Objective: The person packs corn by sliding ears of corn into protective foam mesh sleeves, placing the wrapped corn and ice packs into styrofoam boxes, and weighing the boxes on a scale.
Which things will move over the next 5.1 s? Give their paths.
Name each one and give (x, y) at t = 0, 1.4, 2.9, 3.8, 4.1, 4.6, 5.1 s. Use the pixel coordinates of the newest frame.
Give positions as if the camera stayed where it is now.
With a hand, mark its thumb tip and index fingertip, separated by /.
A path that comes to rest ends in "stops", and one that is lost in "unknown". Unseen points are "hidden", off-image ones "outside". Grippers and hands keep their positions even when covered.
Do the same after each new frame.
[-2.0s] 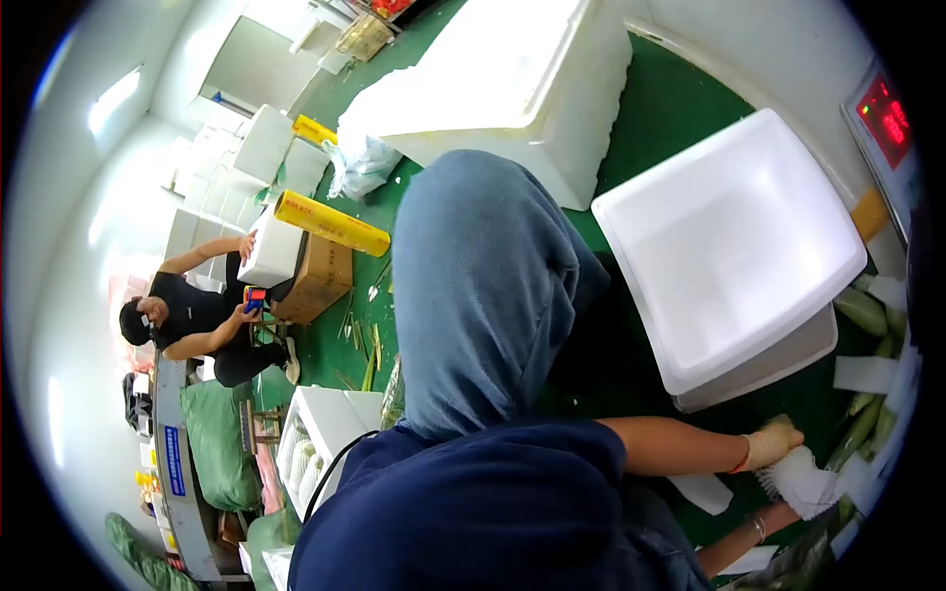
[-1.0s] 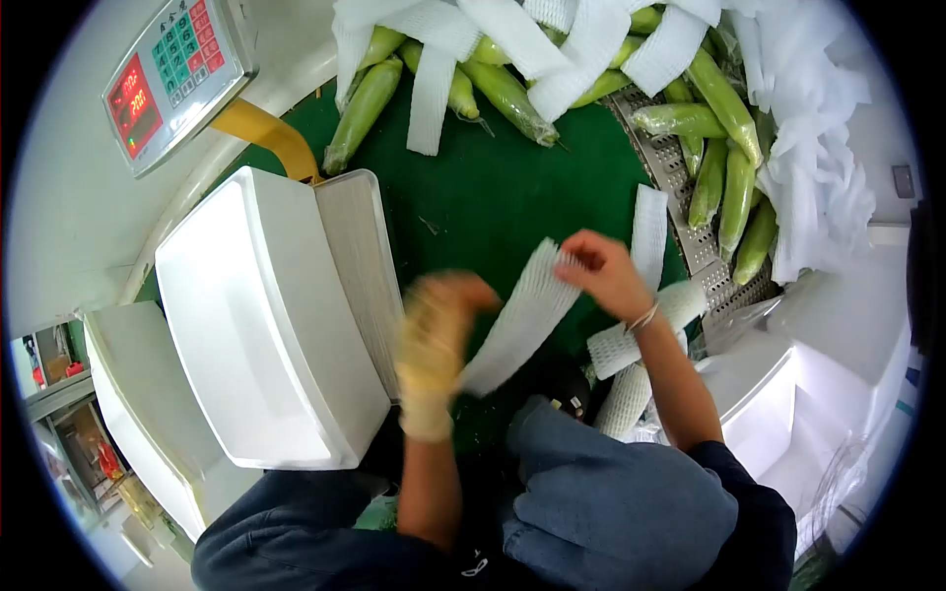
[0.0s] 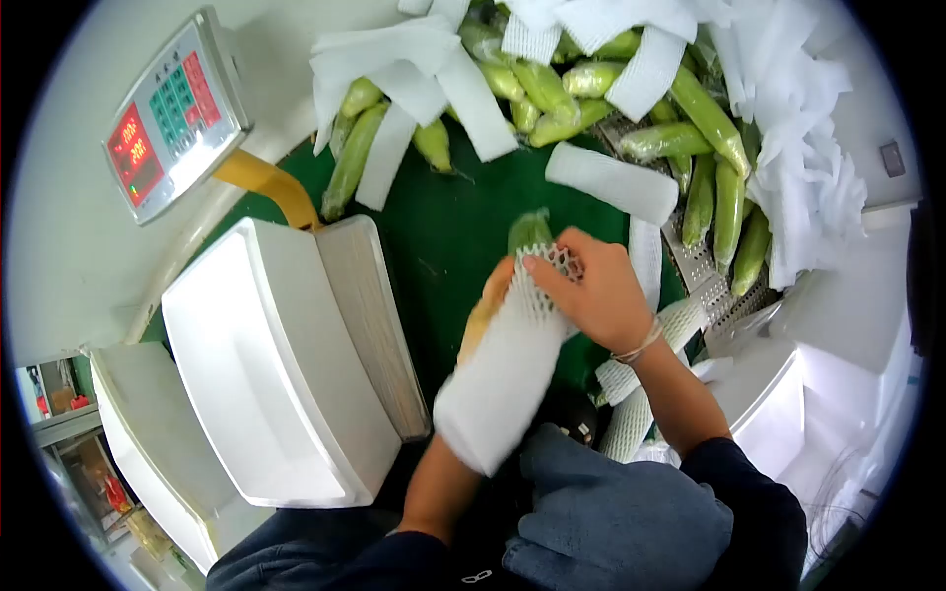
ear of corn in plastic film: (526, 259) hidden (613, 340) stops
white foam mesh sleeve: (503, 362) hidden (613, 340) stops
ear of corn in plastic film: (352, 160) (346, 183) (584, 282) (584, 282) (605, 250) (632, 206) (502, 223)
white foam mesh sleeve: (386, 155) (386, 155) (578, 375) (580, 292) (637, 234) (633, 204) (506, 226)
left hand: (528, 281)/(527, 255) (573, 367)/(566, 347) (529, 312)/(530, 302) (545, 250)/(548, 242) (587, 157)/(590, 167) (624, 162)/(619, 162) (493, 224)/(496, 227)
right hand: (531, 254)/(552, 257) (323, 167)/(335, 146) (544, 295)/(550, 289) (556, 206)/(562, 213) (646, 151)/(638, 166) (667, 189)/(652, 206) (548, 204)/(547, 221)

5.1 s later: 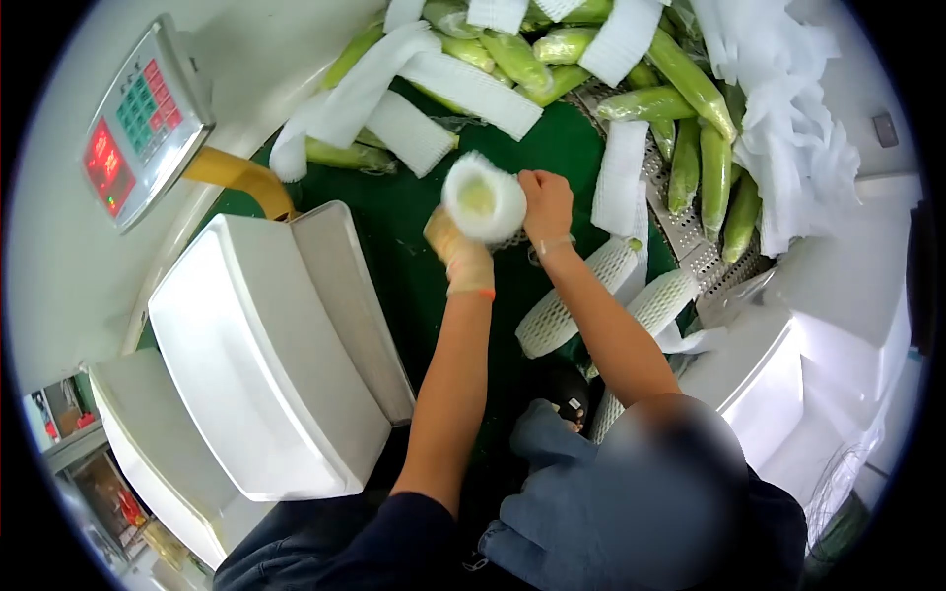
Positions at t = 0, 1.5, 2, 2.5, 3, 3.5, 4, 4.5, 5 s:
ear of corn in plastic film: (477, 197) (533, 322) stops
white foam mesh sleeve: (483, 199) (533, 324) stops
ear of corn in plastic film: (347, 155) (301, 183) (368, 148) (477, 223) (477, 223) (477, 223) (477, 223) (459, 265) (440, 307)
white foam mesh sleeve: hidden (675, 193) (644, 233) (523, 368) (464, 291) (489, 315) (465, 162) (456, 340) (438, 313)
left hand: (470, 199)/(474, 201) (349, 145)/(304, 157) (404, 181)/(374, 154) (486, 301)/(476, 270) (467, 288)/(467, 262) (463, 276)/(475, 252) (437, 162)/(436, 159) (434, 304)/(444, 292) (442, 314)/(435, 295)
right hand: (524, 175)/(524, 192) (693, 202)/(700, 203) (641, 236)/(672, 167) (512, 325)/(521, 260) (480, 287)/(471, 280) (489, 272)/(482, 252) (498, 173)/(499, 179) (486, 294)/(488, 303) (485, 303)/(479, 279)

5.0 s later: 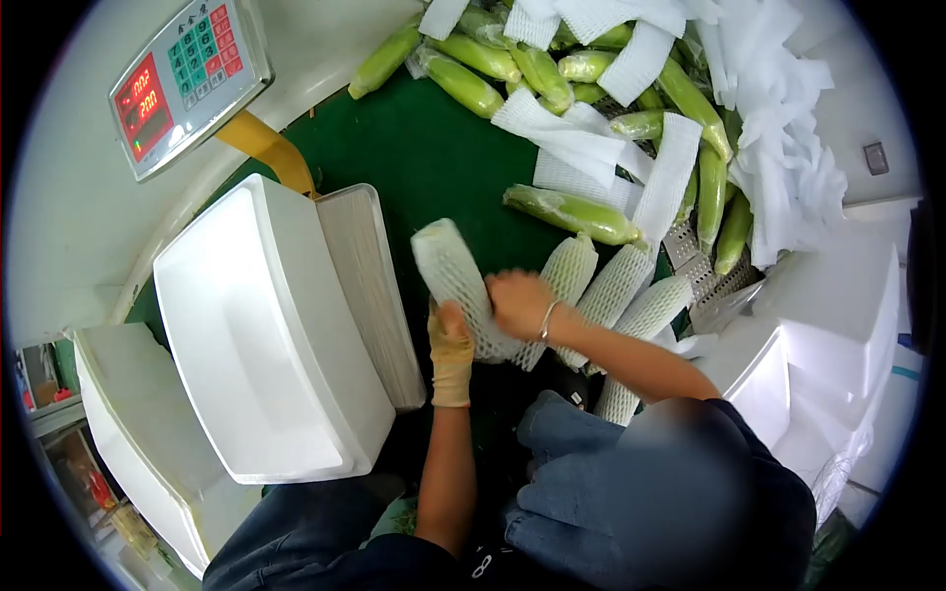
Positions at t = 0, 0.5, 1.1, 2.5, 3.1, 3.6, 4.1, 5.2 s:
ear of corn in plastic film: (460, 288) (494, 290) (454, 304) stops
white foam mesh sleeve: (461, 291) (493, 291) (454, 304) stops
ear of corn in plastic film: (573, 214) (573, 214) (573, 214) (526, 182) (493, 179) (519, 199) (511, 249) (511, 249)
white foam mesh sleeve: (556, 136) (567, 153) (618, 199) (494, 237) (494, 191) (518, 200) (511, 250) (511, 250)
white foam mesh sleeve: hidden hidden hidden (558, 120) (558, 120) (558, 120) (576, 133) (445, 122)
left hand: (460, 296)/(451, 281) (498, 288)/(470, 260) (580, 193)/(584, 190) (496, 216)/(523, 206) (470, 170)/(467, 182) (523, 201)/(522, 196) (513, 249)/(501, 233) (483, 169)/(479, 145)
right hand: (499, 291)/(494, 269) (618, 126)/(625, 94) (655, 176)/(639, 188) (537, 149)/(549, 170) (514, 177)/(511, 198) (550, 172)/(554, 171) (575, 87)/(586, 57) (477, 106)/(489, 113)

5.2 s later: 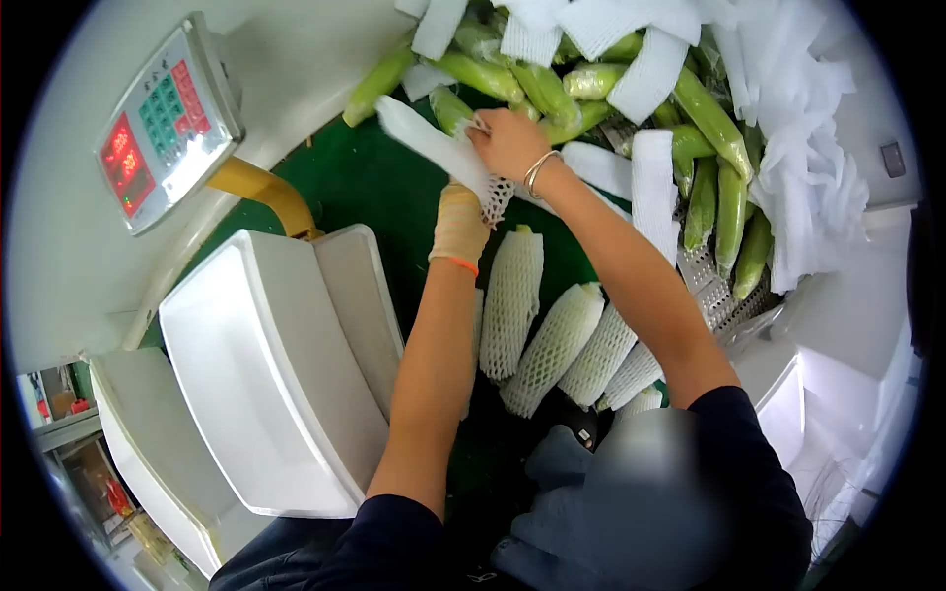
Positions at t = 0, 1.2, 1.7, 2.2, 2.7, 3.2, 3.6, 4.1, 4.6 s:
ear of corn in plastic film: (458, 121) (466, 167) (453, 206) stops
white foam mesh sleeve: (443, 152) (464, 170) (451, 208) stops
ear of corn in plastic film: (378, 83) (378, 83) (378, 83) (394, 67) (466, 160) (419, 135) (463, 205) (591, 333) (567, 333)
white foam mesh sleeve: hidden (596, 164) (490, 161) (348, 88) (426, 248) (422, 137) (464, 205) (591, 333) (567, 333)
white foam mesh sleeve: hidden (596, 208) (596, 208) (596, 208) (596, 208) (596, 208) (596, 208) (686, 238) (597, 169)
left hand: (487, 200)/(482, 174) (459, 166)/(458, 158) (456, 174)/(449, 163) (359, 82)/(349, 79) (486, 206)/(473, 189) (406, 154)/(408, 157) (478, 223)/(447, 190) (568, 358)/(567, 309) (568, 129)/(568, 113)
right hand: (474, 137)/(488, 143) (477, 205)/(485, 207) (471, 88)/(467, 67) (394, 79)/(387, 87) (484, 156)/(499, 170) (465, 146)/(473, 159) (577, 200)/(560, 169) (695, 206)/(706, 184) (593, 89)/(586, 107)

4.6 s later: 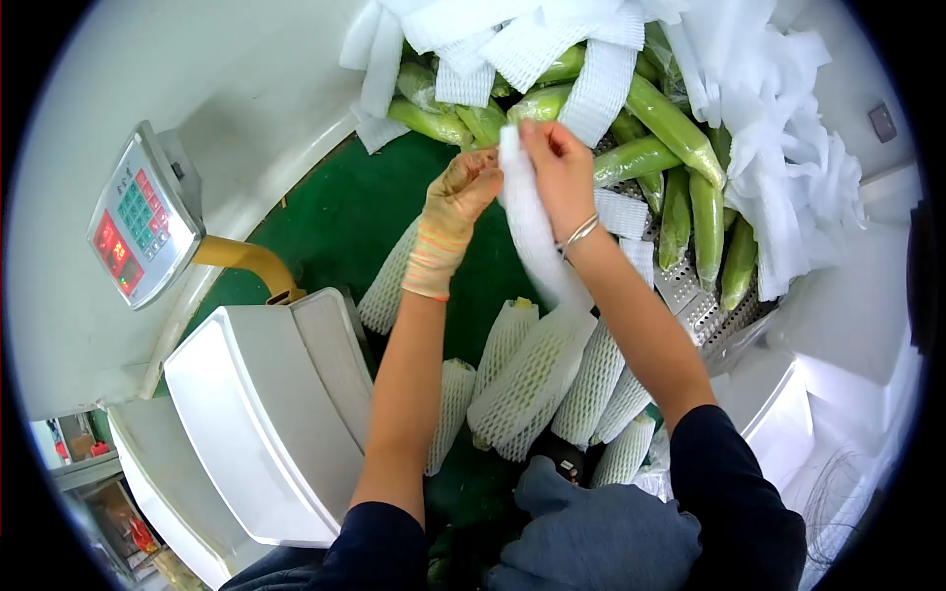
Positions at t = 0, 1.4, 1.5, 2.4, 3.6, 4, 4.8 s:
ear of corn in plastic film: (393, 275) (393, 275) (393, 275) (393, 275) (393, 275) (393, 275) (458, 290)
white foam mesh sleeve: (393, 275) (393, 275) (393, 275) (393, 275) (393, 275) (393, 275) (458, 293)
ear of corn in plastic film: hidden hidden hidden (498, 255) hidden (448, 275) (618, 378)
white foam mesh sleeve: (532, 214) (484, 155) (503, 126) (478, 262) (429, 341) (448, 279) (611, 392)
left hand: (497, 178)/(497, 159) (498, 121)/(482, 145) (482, 115)/(483, 133) (456, 270)/(448, 245) (363, 273)/(363, 285) (402, 274)/(399, 274) (468, 322)/(442, 288)
right hand: (523, 127)/(520, 146) (505, 137)/(522, 152) (505, 131)/(515, 142) (526, 207)/(514, 220) (452, 245)/(435, 257) (461, 282)/(466, 272) (614, 417)/(605, 384)

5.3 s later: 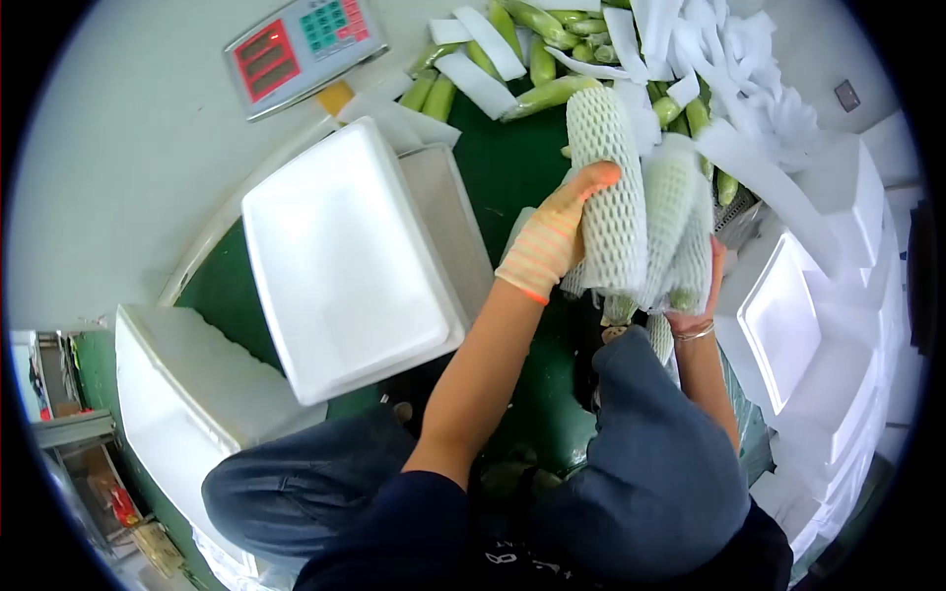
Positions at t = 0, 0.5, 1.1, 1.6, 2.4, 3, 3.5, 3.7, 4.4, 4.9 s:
ear of corn in plastic film: (606, 229) (606, 229) (606, 229) (603, 226) (686, 160) (323, 233) (325, 248) (325, 248) (352, 241) (383, 259)
white foam mesh sleeve: (606, 229) (606, 229) (606, 229) (603, 226) (686, 160) (323, 233) (325, 248) (325, 248) (352, 241) (383, 259)
ear of corn in plastic film: (517, 236) (517, 236) (517, 236) (522, 253) (579, 179) (270, 254) (268, 258) (268, 258) (277, 231) hidden
white foam mesh sleeve: (517, 236) (517, 236) (517, 236) (522, 253) (579, 179) (270, 254) (268, 258) (268, 258) (277, 231) hidden
ear of corn in plastic film: (567, 210) (567, 210) (567, 210) (567, 210) (611, 83) (312, 238) (312, 238) (312, 238) (312, 238) (335, 261)
white foam mesh sleeve: (567, 210) (567, 210) (567, 210) (567, 210) (611, 83) (314, 241) (314, 241) (314, 241) (314, 241) (331, 264)
ear of corn in plastic film: (608, 192) (295, 261) (306, 261) (306, 261) (306, 261) hidden hidden hidden hidden hidden
white foam mesh sleeve: (608, 192) (296, 266) (306, 262) (306, 262) (306, 262) hidden hidden hidden hidden hidden
ear of corn in plastic film: (661, 225) (340, 246) (350, 317) (350, 317) (350, 317) (350, 317) (350, 317) (350, 317) (350, 317) hidden
white foam mesh sleeve: (662, 222) (336, 239) (349, 315) (349, 315) (349, 315) (349, 315) (349, 315) (349, 315) (349, 315) hidden
ear of corn in plastic film: (692, 251) (589, 232) (383, 210) (383, 210) (383, 210) hidden hidden hidden hidden hidden
white foam mesh sleeve: (692, 251) (589, 232) (386, 210) (386, 210) (386, 210) hidden hidden hidden hidden hidden
left hand: (603, 180)/(621, 171) (293, 264)/(301, 255) (446, 255)/(436, 223) (541, 262)/(502, 238) (590, 245)/(551, 136) (249, 262)/(274, 244) (228, 257)/(227, 239) (245, 257)/(234, 238) (315, 238)/(288, 230) (170, 504)/(145, 495)
right hand: (715, 236)/(687, 214) (317, 246)/(340, 237) (661, 299)/(667, 282) (578, 243)/(617, 238) (636, 228)/(630, 159) (389, 212)/(313, 239) (523, 298)/(487, 265) (477, 305)/(443, 265) (334, 234)/(315, 193) (304, 244)/(305, 195)

